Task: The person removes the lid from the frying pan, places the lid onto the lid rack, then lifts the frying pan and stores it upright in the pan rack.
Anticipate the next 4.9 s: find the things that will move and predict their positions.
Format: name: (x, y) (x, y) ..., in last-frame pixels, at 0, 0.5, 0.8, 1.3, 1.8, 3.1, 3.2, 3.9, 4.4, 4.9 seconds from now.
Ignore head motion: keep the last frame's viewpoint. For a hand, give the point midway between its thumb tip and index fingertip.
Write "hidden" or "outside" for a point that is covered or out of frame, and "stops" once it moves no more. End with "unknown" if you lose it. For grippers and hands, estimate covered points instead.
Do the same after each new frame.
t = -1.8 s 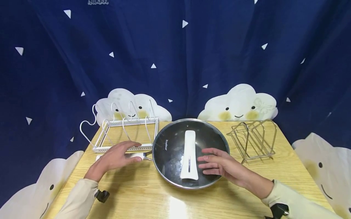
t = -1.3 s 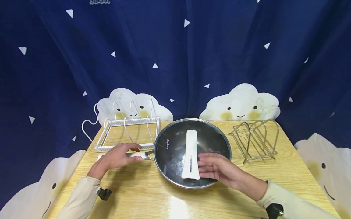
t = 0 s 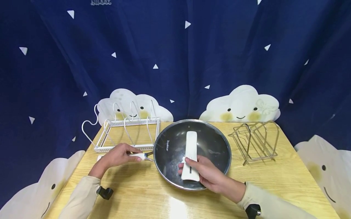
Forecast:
glass lid with white handle: (192, 155) (192, 154) (192, 155) (192, 155) (194, 152) (218, 136) (221, 135) (246, 126) (265, 119) (285, 109)
left hand: (143, 157) (143, 157) (143, 158) (143, 157) (143, 157) (165, 139) (167, 137) (187, 129) (201, 127) (212, 125)
right hand: (186, 159) (185, 159) (185, 160) (187, 159) (190, 157) (214, 146) (216, 146) (240, 139) (258, 135) (270, 126)

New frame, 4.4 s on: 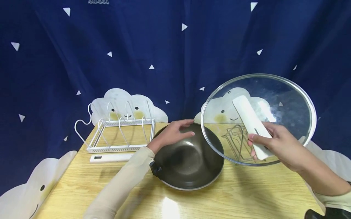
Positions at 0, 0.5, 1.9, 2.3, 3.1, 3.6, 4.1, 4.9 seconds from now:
glass lid with white handle: (257, 120) (275, 110) (299, 104) (298, 107) (278, 115) (270, 119) (266, 120) (262, 120)
left hand: (196, 128) (206, 125) (236, 125) (240, 126) stops
right hand: (250, 134) (262, 126) (282, 120) (280, 123) (264, 135) (259, 138) (257, 140) (255, 140)

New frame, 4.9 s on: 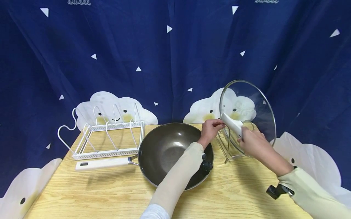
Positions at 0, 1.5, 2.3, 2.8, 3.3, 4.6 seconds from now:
glass lid with white handle: (247, 119) (240, 121) stops
left hand: (227, 124) (222, 127) (223, 127) (218, 124) (201, 124) (136, 150)
right hand: (241, 138) (237, 137) (236, 137) (234, 136) (221, 133) (207, 148)

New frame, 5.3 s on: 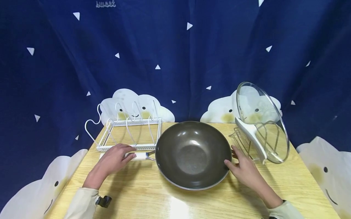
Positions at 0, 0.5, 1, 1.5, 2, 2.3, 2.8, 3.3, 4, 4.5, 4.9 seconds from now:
dark frying pan with white handle: (193, 155) (193, 155) (194, 155) (194, 151) (193, 147) (193, 145) (192, 141) (192, 139) (191, 138) stops
left hand: (137, 152) (131, 155) (131, 156) (133, 159) (135, 163) (137, 166) (141, 170) (144, 173) (150, 177) (157, 183) (163, 187)
right hand: (230, 152) (231, 157) (231, 159) (231, 150) (230, 143) (229, 138) (228, 131) (225, 127) (223, 122) (219, 120) (217, 118)

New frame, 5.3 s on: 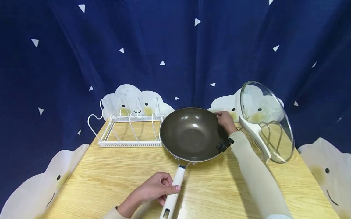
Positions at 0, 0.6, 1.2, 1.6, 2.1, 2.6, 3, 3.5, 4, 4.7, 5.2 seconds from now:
left hand: (176, 188) (191, 193) (194, 196) (197, 201) (198, 202) (200, 205) (200, 205) (200, 205) (202, 207) (203, 204) (202, 204)
right hand: (218, 114) (213, 112) (215, 109) (212, 112) (208, 135) (203, 167) (199, 174) (188, 167) (186, 167) (188, 172) (188, 171)

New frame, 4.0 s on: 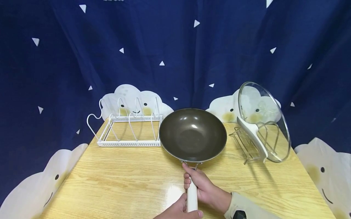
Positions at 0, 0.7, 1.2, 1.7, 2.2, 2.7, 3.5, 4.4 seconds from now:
dark frying pan with white handle: (193, 135) (194, 135) (195, 135) (194, 133) (191, 129) (188, 122) (181, 108) (171, 92)
left hand: (201, 205) (202, 203) (201, 202) (200, 205) (195, 207) (191, 199) (179, 190) (168, 186)
right hand: (185, 166) (187, 171) (187, 170) (186, 170) (182, 167) (179, 161) (170, 148) (160, 141)

